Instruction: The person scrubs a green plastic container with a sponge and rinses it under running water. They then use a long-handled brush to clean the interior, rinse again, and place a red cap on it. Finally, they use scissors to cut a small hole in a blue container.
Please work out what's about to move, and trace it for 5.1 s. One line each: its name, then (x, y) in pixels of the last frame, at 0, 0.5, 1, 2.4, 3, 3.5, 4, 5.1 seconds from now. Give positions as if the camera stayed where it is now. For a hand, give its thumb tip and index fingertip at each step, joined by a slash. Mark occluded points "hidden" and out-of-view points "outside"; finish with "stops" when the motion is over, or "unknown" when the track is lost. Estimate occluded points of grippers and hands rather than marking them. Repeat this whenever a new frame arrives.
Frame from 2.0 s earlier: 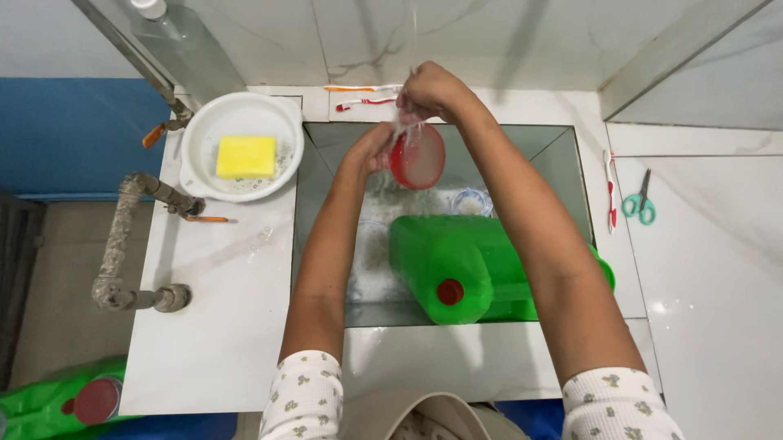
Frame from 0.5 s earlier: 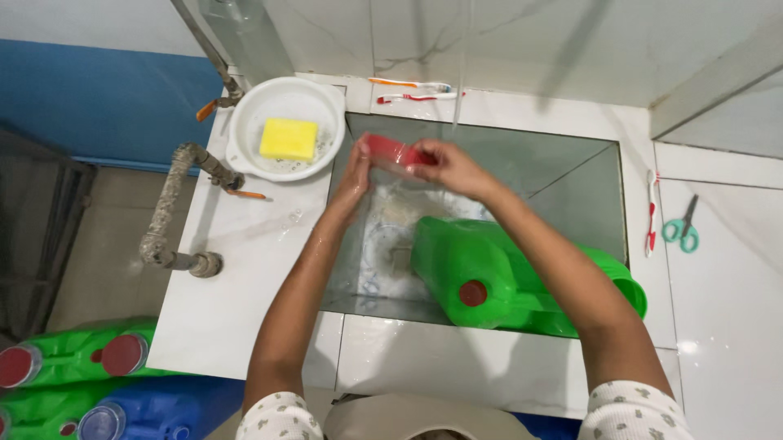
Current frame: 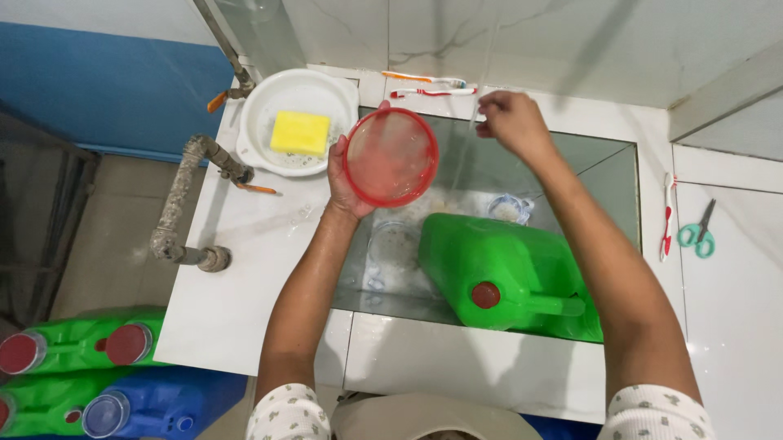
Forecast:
red translucent lid: (391, 156) (400, 152) (462, 146) (453, 158) (461, 167) (578, 157) (602, 204) (596, 307)
left hand: (337, 137)/(387, 109) (355, 130)/(400, 105) (435, 127)/(448, 120) (449, 134)/(449, 143) (455, 131)/(457, 139) (340, 106)/(323, 105) (280, 97)/(260, 90) (538, 305)/(537, 303)
right hand: (487, 110)/(475, 108) (472, 93)/(466, 98) (472, 86)/(465, 99) (470, 102)/(468, 110) (458, 145)/(459, 102) (545, 194)/(559, 122) (583, 230)/(613, 178) (612, 326)/(630, 312)

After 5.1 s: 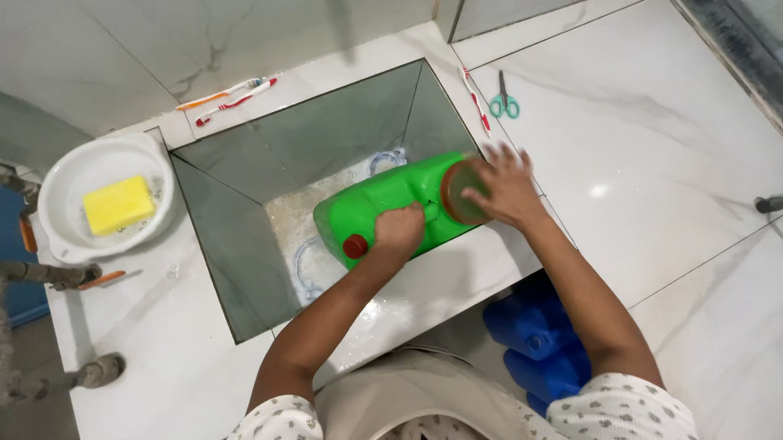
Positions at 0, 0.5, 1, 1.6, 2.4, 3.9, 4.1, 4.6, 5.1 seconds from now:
red translucent lid: (467, 192) (409, 184) outside outside outside outside outside hidden hidden
green plastic jerrycan: (398, 208) (366, 211) (47, 401) outside outside outside outside hidden hidden
left hand: (412, 219)/(412, 218) (358, 230)/(348, 225) outside outside outside outside outside outside outside
right hand: (466, 197)/(472, 178) (442, 174)/(450, 140) outside outside outside outside outside outside outside

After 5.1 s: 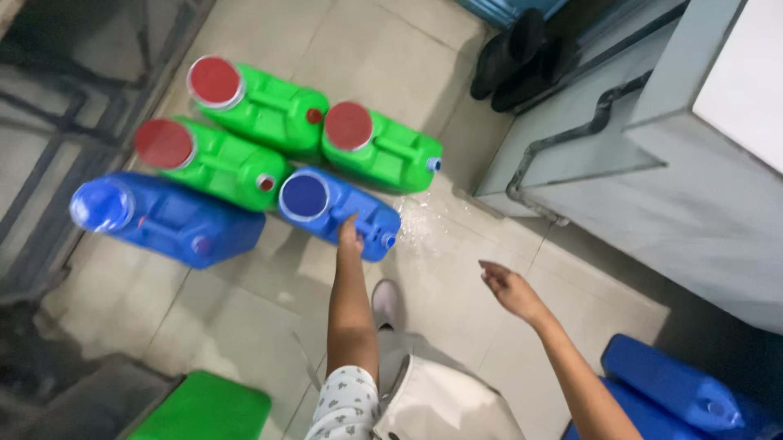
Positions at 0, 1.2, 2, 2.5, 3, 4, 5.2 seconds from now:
blue plastic jerrycan: (343, 216) outside outside outside outside outside outside
small blue cap: (388, 240) hidden outside hidden hidden hidden (778, 244)
large dark blue lid: (303, 197) hidden outside outside outside outside outside
left hand: (358, 205)/(355, 202) outside outside outside outside outside outside
right hand: (486, 275)/(483, 263) outside outside outside outside outside outside

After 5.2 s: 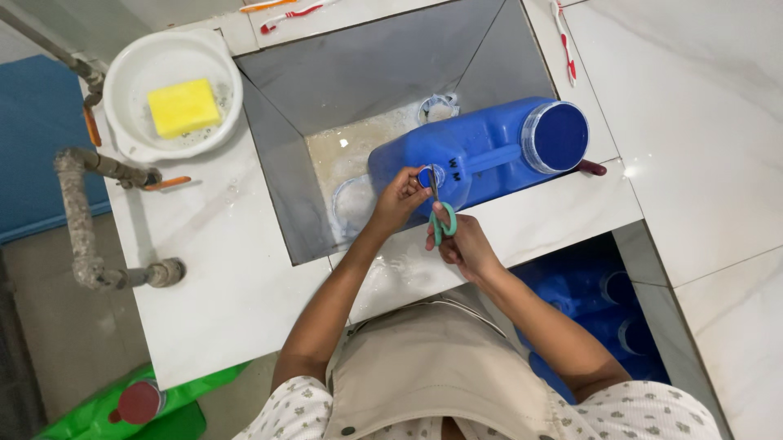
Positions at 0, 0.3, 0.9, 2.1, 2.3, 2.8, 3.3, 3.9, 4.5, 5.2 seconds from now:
blue plastic jerrycan: (475, 156) (475, 156) (474, 163) (481, 166) (490, 167) stops
teal-handled scissors: (439, 208) (432, 201) (466, 115) (465, 112) (465, 110) (458, 114) (463, 120) (476, 174) (486, 209) (491, 209)
small blue cap: (426, 177) (427, 177) (433, 185) (431, 189) (431, 190) hidden hidden (433, 190) (440, 190) (442, 191)
large dark blue lid: (558, 137) (558, 137) (559, 145) (561, 151) (566, 152) (567, 149) (566, 158) (567, 160) (570, 156) (567, 154)
printed plastic seal band: (529, 138) (529, 138) (531, 147) (530, 152) (531, 152) (532, 150) (531, 162) (531, 156) stops
left hand: (429, 190)/(429, 172) (429, 189)/(429, 174) (426, 173)/(421, 172) (457, 169)/(461, 179) (396, 138)/(403, 140) (441, 190)/(430, 180) (446, 195)/(429, 183) (438, 195)/(421, 176) (437, 190)/(418, 186) (437, 180)/(444, 168)
right hand: (441, 204)/(433, 234) (431, 198)/(427, 221) (455, 117)/(469, 132) (455, 121)/(468, 137) (457, 121)/(468, 137) (451, 124)/(466, 137) (452, 126)/(466, 141) (474, 181)/(485, 190) (491, 218)/(497, 223) (492, 223)/(516, 224)

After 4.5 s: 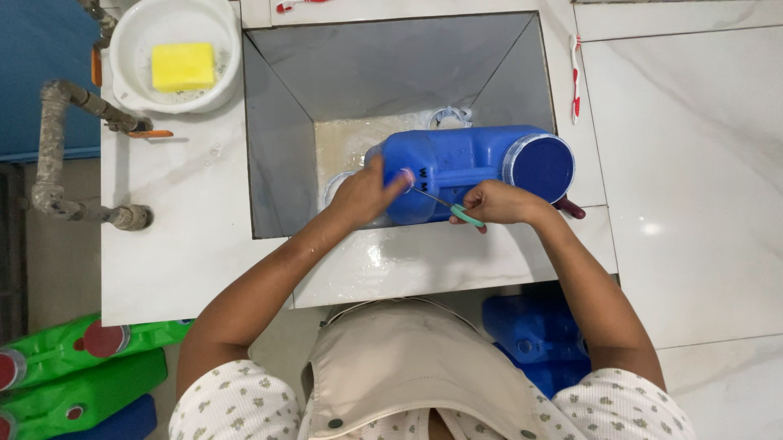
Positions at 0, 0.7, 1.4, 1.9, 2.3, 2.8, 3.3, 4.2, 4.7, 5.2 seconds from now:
blue plastic jerrycan: (465, 174) (465, 171) (467, 165) (465, 165) (467, 162) (469, 163) (459, 168) (340, 181) (346, 186) (346, 186)
teal-handled scissors: (453, 209) (455, 208) (449, 212) (446, 208) (446, 205) (447, 205) (567, 135) (401, 156) (331, 132) (453, 128)
small blue cap: (404, 178) (408, 180) (405, 172) (406, 172) (408, 171) (410, 170) (332, 180) (193, 196) stops
large dark blue lid: (541, 169) (542, 167) (543, 161) (543, 160) (544, 157) (546, 158) (534, 163) (381, 180) (382, 182) (377, 178)
printed plastic seal band: (507, 165) (509, 163) (510, 159) (510, 159) (511, 155) (513, 156) (506, 161) (406, 177) (350, 186) (410, 174)
left hand: (405, 180)/(389, 174) (409, 172)/(418, 162) (410, 174)/(416, 167) (409, 174)/(417, 167) (411, 174)/(417, 168) (413, 174)/(418, 169) (383, 147)/(377, 137) (361, 143)/(365, 135) (383, 212)/(348, 190) (346, 169)/(340, 168)
right hand: (455, 218)/(461, 225) (454, 222)/(478, 228) (450, 229)/(471, 232) (448, 225)/(469, 228) (448, 224)/(470, 231) (449, 223)/(464, 225) (543, 144)/(560, 140) (400, 168)/(407, 145) (326, 138)/(330, 139) (436, 136)/(429, 121)

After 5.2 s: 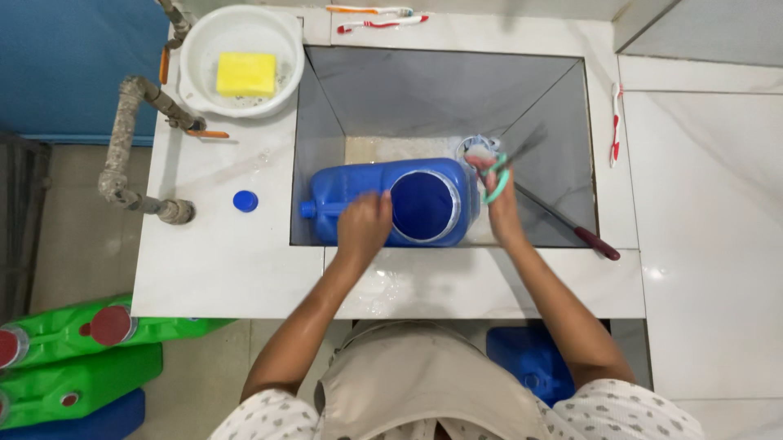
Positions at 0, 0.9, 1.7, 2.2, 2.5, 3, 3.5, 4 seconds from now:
teal-handled scissors: (504, 167) (477, 194) (462, 158) (394, 157) (489, 190) (516, 207) (582, 211) (641, 108)
large dark blue lid: (423, 205) (425, 215) (424, 206) (409, 209) (407, 166) (475, 180) (510, 219) (531, 162)
printed plastic seal band: (455, 205) (425, 182) (423, 239) (413, 243) (390, 144) (468, 157) (516, 183) (556, 157)
left hand: (395, 194)/(386, 192) (398, 202)/(388, 172) (399, 200)/(394, 181) (388, 216)/(371, 203) (400, 167)/(391, 143) (469, 176)/(466, 150) (520, 206)/(523, 179) (499, 176)/(495, 151)
right hand: (488, 173)/(479, 158) (457, 190)/(458, 171) (443, 163)/(441, 145) (387, 165)/(392, 156) (461, 183)/(459, 187) (484, 210)/(481, 222) (542, 203)/(548, 192) (599, 119)/(611, 112)

